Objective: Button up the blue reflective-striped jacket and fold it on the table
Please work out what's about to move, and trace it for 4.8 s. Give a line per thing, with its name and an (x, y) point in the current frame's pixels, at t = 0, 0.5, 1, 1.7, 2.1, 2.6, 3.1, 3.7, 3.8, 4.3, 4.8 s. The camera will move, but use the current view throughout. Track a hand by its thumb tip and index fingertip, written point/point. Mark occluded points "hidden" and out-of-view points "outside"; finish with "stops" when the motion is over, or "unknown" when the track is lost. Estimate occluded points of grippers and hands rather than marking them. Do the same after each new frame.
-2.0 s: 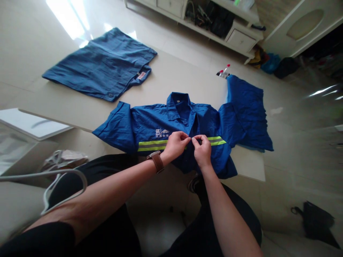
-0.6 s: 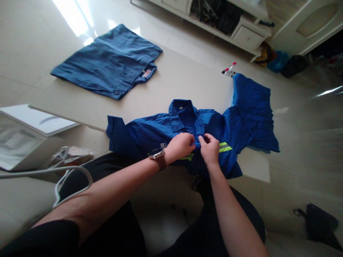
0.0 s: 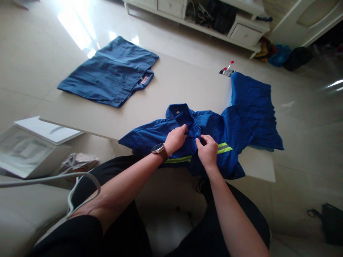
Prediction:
left hand: (185, 136)/(187, 132) (188, 136)/(192, 130) (188, 136)/(194, 131) (189, 135)/(195, 132) (190, 137)/(196, 135) (189, 138)/(198, 131) (191, 137)/(192, 137) (190, 135)/(191, 137) (190, 135)/(191, 138) (190, 136)/(192, 139) (192, 138)/(194, 138)

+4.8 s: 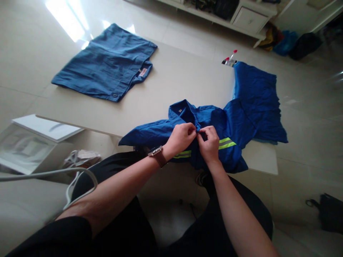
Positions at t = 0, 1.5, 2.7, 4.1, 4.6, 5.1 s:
blue jacket with reflective stripes: (192, 139) (193, 137) (177, 145) (185, 119) (177, 121) (184, 115)
left hand: (194, 132)/(197, 133) (172, 127)/(163, 119) (110, 111)/(120, 107) (138, 92)/(138, 92) unknown
right hand: (199, 133)/(198, 134) (201, 131)/(201, 132) (303, 141)/(288, 139) (247, 124)/(249, 124) (255, 101)/(258, 106) (265, 96)/(269, 93)

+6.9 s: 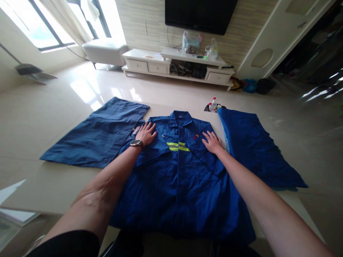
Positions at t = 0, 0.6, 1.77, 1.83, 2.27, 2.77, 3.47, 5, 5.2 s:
blue jacket with reflective stripes: (178, 171) (178, 174) (176, 171) (176, 171) (179, 172) (177, 173) (180, 187) (177, 236) (176, 237)
left hand: (157, 132)/(155, 124) (175, 131)/(174, 123) (176, 121)/(178, 114) (177, 121)/(178, 113) (168, 137)/(166, 126) unknown
right hand: (204, 139)/(204, 133) (189, 132)/(186, 126) (186, 123)/(187, 117) (186, 122)/(187, 117) (214, 149)/(210, 144) (240, 240)/(240, 237) (268, 232)/(263, 224) outside outside/(313, 244)

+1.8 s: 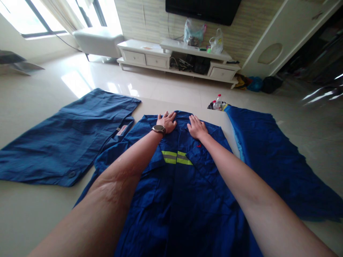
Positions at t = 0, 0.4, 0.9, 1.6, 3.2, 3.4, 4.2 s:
blue jacket with reflective stripes: (174, 184) (177, 192) (175, 191) (179, 226) outside outside (164, 198)
left hand: (176, 120)/(178, 112) (163, 143)/(162, 128) unknown
right hand: (188, 123)/(188, 116) (227, 162)/(220, 153) outside outside unknown

